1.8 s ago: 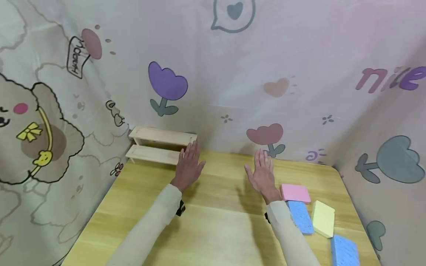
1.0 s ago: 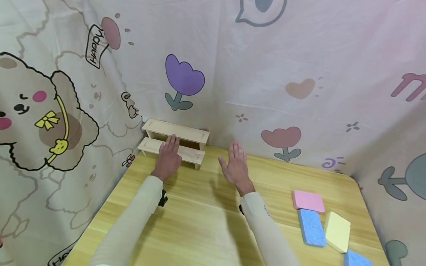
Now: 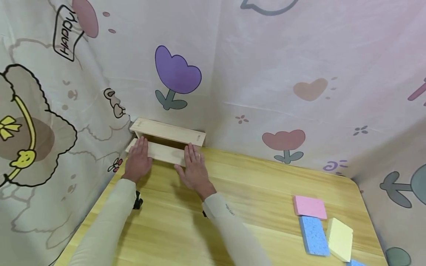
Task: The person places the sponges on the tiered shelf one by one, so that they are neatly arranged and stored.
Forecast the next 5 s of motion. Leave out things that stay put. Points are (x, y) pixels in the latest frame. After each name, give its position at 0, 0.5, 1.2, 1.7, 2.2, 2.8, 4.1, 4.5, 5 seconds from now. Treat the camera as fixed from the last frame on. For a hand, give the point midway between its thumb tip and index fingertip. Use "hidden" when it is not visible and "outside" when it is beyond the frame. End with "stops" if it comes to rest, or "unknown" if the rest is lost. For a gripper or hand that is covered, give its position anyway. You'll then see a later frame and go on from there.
wooden two-tier shelf: (166, 142) (166, 142) (165, 142) (166, 143) (169, 146) (179, 154) (213, 177) (224, 184) (234, 192)
left hand: (141, 148) (135, 149) (137, 151) (137, 152) (139, 156) (150, 167) (180, 193) (190, 201) (199, 210)
right hand: (176, 156) (170, 162) (170, 164) (169, 166) (173, 170) (186, 180) (224, 204) (237, 213) (248, 222)

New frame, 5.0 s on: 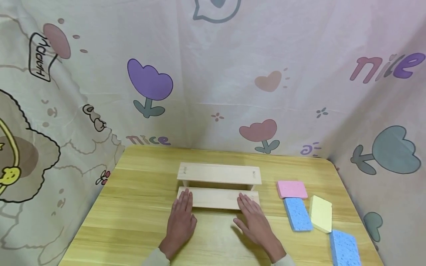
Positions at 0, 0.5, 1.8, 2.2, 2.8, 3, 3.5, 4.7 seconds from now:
left hand: (187, 206) (189, 208) (179, 199) stops
right hand: (233, 211) (235, 212) (288, 217) (296, 216) (295, 211) (294, 210) (293, 210) (292, 214)

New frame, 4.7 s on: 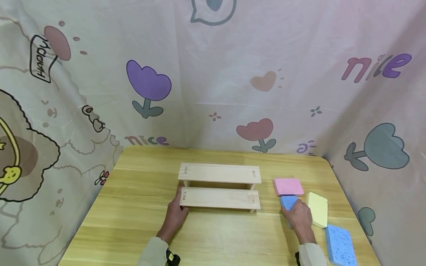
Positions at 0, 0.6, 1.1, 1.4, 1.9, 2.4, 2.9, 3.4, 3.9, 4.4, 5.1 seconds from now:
blue sponge: (291, 207) (289, 208) (285, 194) (279, 183) (254, 167) (226, 160) (203, 163) (197, 168) stops
right hand: (288, 211) (286, 211) (284, 195) (277, 182) (249, 167) (219, 161) (195, 165) (189, 169) stops

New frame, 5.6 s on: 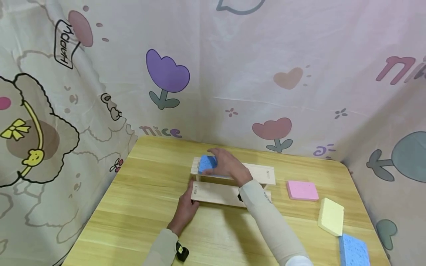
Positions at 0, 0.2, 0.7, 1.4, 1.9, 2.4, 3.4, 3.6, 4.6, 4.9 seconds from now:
right hand: (201, 163) (205, 159) (222, 155) (261, 158) (286, 170) (297, 181) (294, 192) stops

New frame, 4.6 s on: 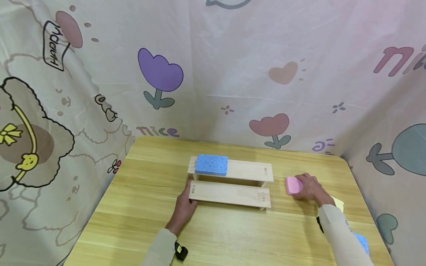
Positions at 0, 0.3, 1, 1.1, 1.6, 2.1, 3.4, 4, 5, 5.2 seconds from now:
pink sponge: (297, 185) (298, 185) (301, 185) (301, 184) (299, 178) (293, 167) (250, 158) (242, 163) (239, 165) (239, 166)
right hand: (292, 190) (293, 189) (296, 188) (296, 187) (293, 179) (288, 168) (244, 162) (236, 166) (233, 168) (233, 167)

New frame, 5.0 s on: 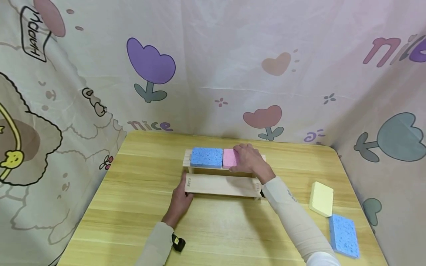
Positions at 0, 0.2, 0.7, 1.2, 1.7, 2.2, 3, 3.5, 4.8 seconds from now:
right hand: (228, 161) (228, 160) (227, 161) (225, 161) (231, 158) (256, 156) (281, 173) (298, 177) (319, 196)

